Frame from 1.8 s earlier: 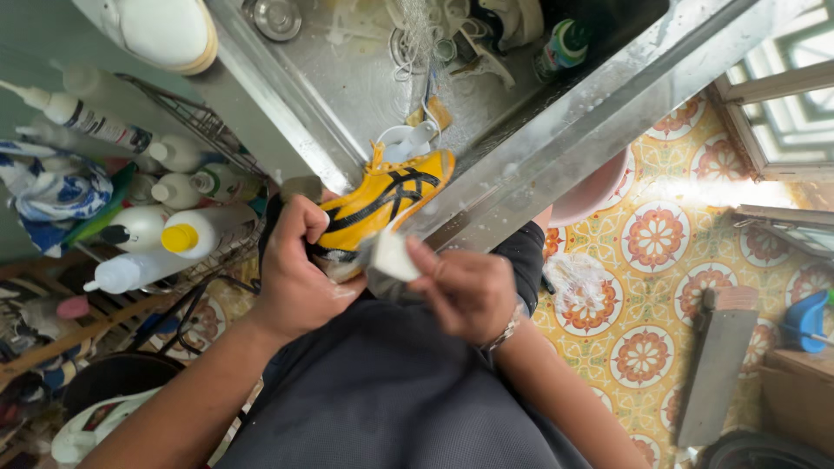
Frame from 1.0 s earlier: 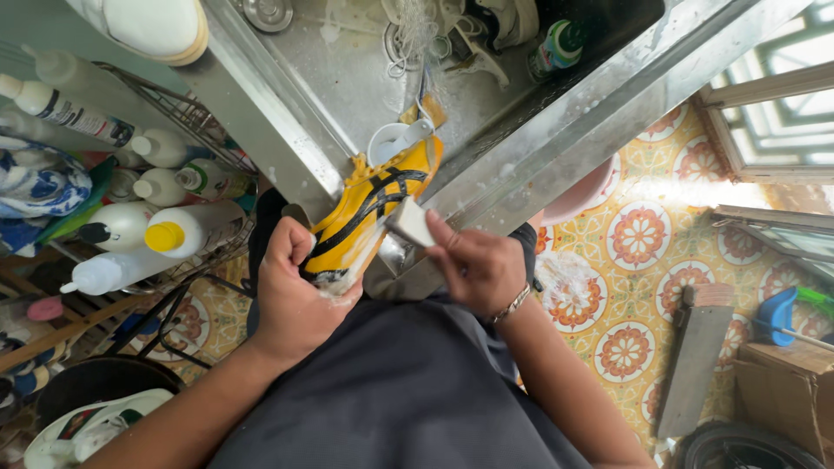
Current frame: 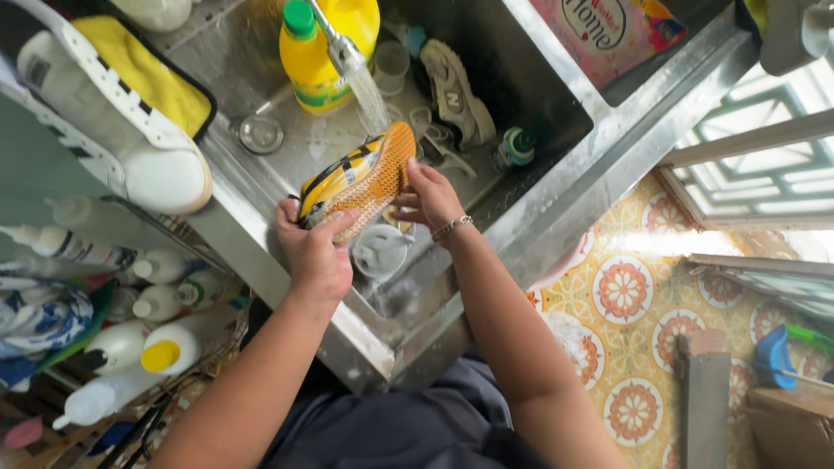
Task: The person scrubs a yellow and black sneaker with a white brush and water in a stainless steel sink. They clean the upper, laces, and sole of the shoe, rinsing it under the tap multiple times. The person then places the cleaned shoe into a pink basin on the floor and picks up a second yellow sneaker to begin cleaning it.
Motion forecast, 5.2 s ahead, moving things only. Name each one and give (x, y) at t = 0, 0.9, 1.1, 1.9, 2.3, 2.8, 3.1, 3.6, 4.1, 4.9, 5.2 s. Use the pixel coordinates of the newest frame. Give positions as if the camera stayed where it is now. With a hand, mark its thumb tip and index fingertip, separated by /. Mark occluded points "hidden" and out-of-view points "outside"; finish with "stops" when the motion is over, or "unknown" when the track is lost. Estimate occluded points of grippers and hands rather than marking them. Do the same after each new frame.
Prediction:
yellow sneaker with black stripes: (357, 182) (406, 94) (424, 77) (422, 94) (393, 162) (385, 152) (381, 145) (380, 122) (388, 100) (426, 69) (428, 70)
left hand: (353, 212)/(301, 202) (340, 108)/(354, 107) (343, 99)/(370, 92) (402, 76)/(400, 85) (388, 73)/(378, 109) (367, 107)/(366, 94) (357, 97)/(351, 84) (344, 88)/(341, 80) (347, 84)/(351, 74) (395, 100)/(389, 97) (382, 108)/(382, 91)
right hand: (412, 162)/(398, 172) (434, 79)/(446, 85) (456, 64)/(464, 68) (456, 91)/(438, 93) (388, 114)/(370, 132) (388, 111)/(367, 130) (364, 124)/(363, 137) (376, 100)/(373, 114) (385, 83)/(383, 93) (424, 58)/(425, 57) (427, 59)/(426, 59)

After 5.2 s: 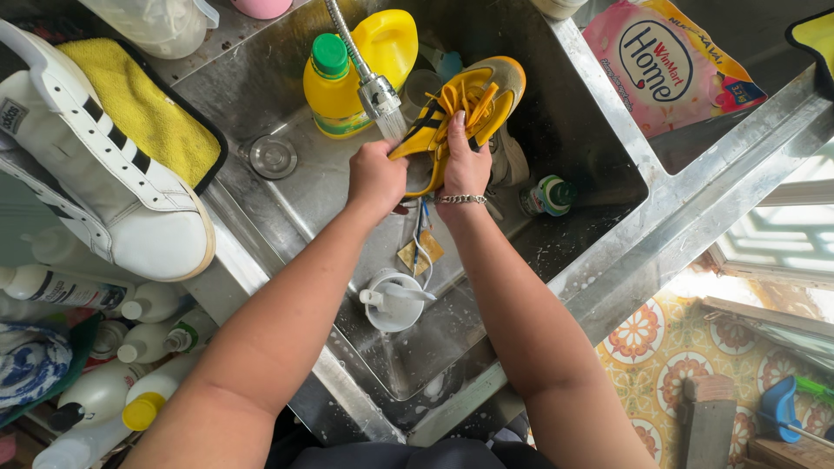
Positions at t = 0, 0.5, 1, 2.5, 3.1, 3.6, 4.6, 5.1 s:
yellow sneaker with black stripes: (459, 124) (478, 108) (476, 169) (401, 208) (397, 193) (420, 140) (424, 138) (429, 135)
left hand: (404, 160)/(404, 139) (408, 167)/(430, 114) (417, 152)/(434, 145) (390, 134)/(390, 124) (376, 133)/(377, 119) (380, 155)/(384, 148) (380, 165)/(387, 148) (389, 155)/(382, 157)
right hand: (460, 115)/(457, 109) (472, 111)/(485, 96) (482, 174)/(492, 136) (387, 184)/(384, 188) (389, 169)/(385, 165) (421, 124)/(421, 117) (429, 119)/(421, 119) (431, 118)/(424, 114)

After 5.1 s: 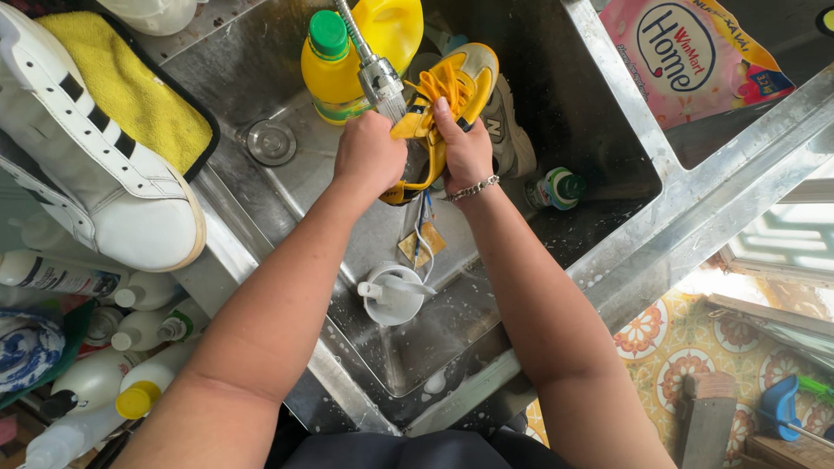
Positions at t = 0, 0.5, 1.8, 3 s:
yellow sneaker with black stripes: (440, 120) (460, 98) (648, 408) (630, 327)
left hand: (399, 140)/(392, 141) (412, 139)/(437, 114) (595, 358)/(640, 288) (601, 393)/(638, 318)
right hand: (443, 102)/(436, 98) (459, 89)/(482, 71) outside/(648, 412) (592, 370)/(595, 362)

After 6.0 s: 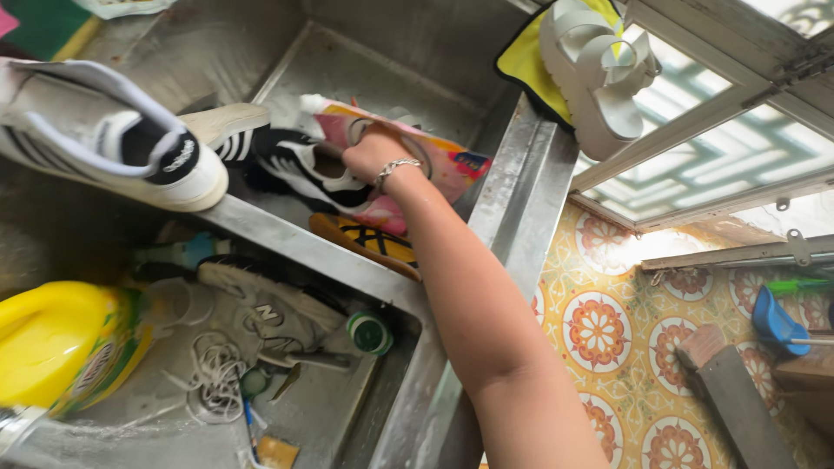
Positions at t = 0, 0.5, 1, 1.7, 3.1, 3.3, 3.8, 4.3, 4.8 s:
yellow sneaker with black stripes: (369, 244) (369, 244) (309, 403) outside outside outside outside outside outside
black sneaker with white stripes: (313, 169) (312, 187) (292, 193) hidden hidden hidden hidden hidden hidden
right hand: (352, 154)/(361, 156) (369, 204)/(378, 198) (372, 220)/(380, 198) outside outside outside outside outside outside

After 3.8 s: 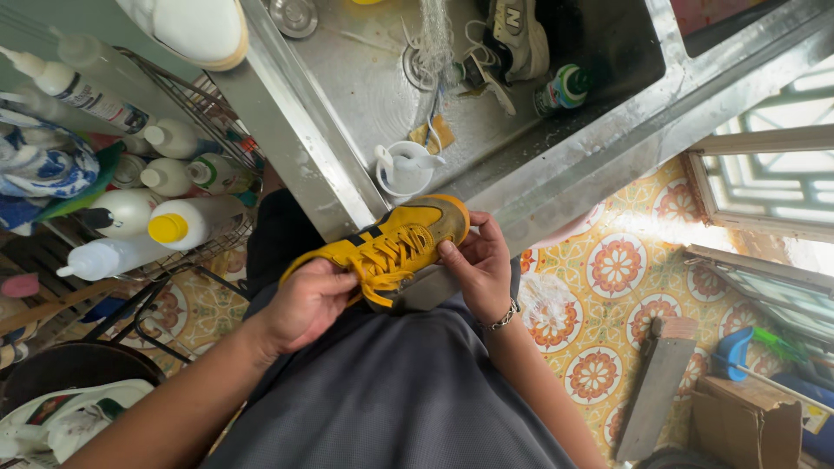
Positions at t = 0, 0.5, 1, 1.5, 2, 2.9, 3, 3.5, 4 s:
yellow sneaker with black stripes: (380, 253) (337, 206) (338, 199) (347, 199) (343, 198) (420, 226) (419, 229) (427, 233) (427, 231)
white rectangular scrub brush: (387, 163) (403, 149) (446, 112) (382, 46) stops
white round-headed brush: (414, 163) (414, 163) (414, 163) hidden hidden (490, 201) (455, 231) (508, 198) (488, 219)
left hand: (356, 271)/(383, 255) (313, 218)/(339, 195) (296, 202)/(342, 183) (295, 183)/(357, 178) (271, 178)/(356, 178) (392, 202)/(445, 205) (391, 201)/(448, 206) (399, 197)/(452, 205) (400, 196)/(454, 208)
right hand: (443, 244)/(456, 218) (393, 156)/(389, 130) (454, 96)/(455, 95) (369, 168)/(366, 163) (390, 168)/(391, 165) (479, 233)/(491, 211) (471, 244)/(482, 219) (488, 231)/(500, 211) (489, 236)/(502, 215)

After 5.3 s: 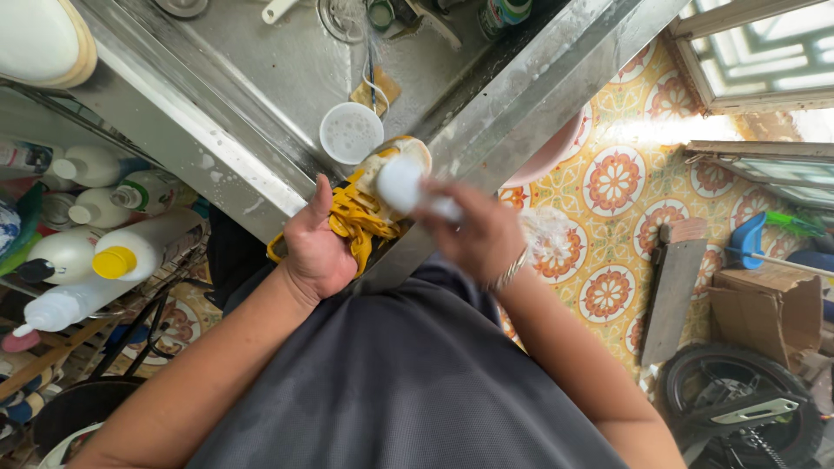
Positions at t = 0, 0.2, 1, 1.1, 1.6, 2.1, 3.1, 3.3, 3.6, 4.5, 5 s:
yellow sneaker with black stripes: (365, 202) (366, 204) (364, 206) (344, 219) (334, 227) stops
white round-headed brush: (412, 189) (444, 162) (433, 174) (452, 158) (443, 170) (386, 198) (462, 164) (413, 186) (408, 190) (403, 210) (388, 219)
left hand: (316, 173)/(387, 169) (319, 177)/(388, 170) (359, 229)/(383, 206) (384, 259)/(389, 228) (406, 277)/(398, 226) (411, 281)/(394, 232) (422, 291)/(401, 221) (416, 286)/(394, 231) (416, 290)/(393, 236) (416, 290)/(400, 220) (414, 297)/(407, 227)
right hand: (422, 213)/(433, 190) (427, 203)/(438, 181) (438, 200)/(448, 174) (439, 198)/(451, 173) (441, 194)/(451, 167) (425, 209)/(429, 183) (450, 190)/(455, 163) (444, 193)/(445, 169) (439, 194)/(441, 173) (425, 211)/(434, 189) (420, 230)/(427, 208)

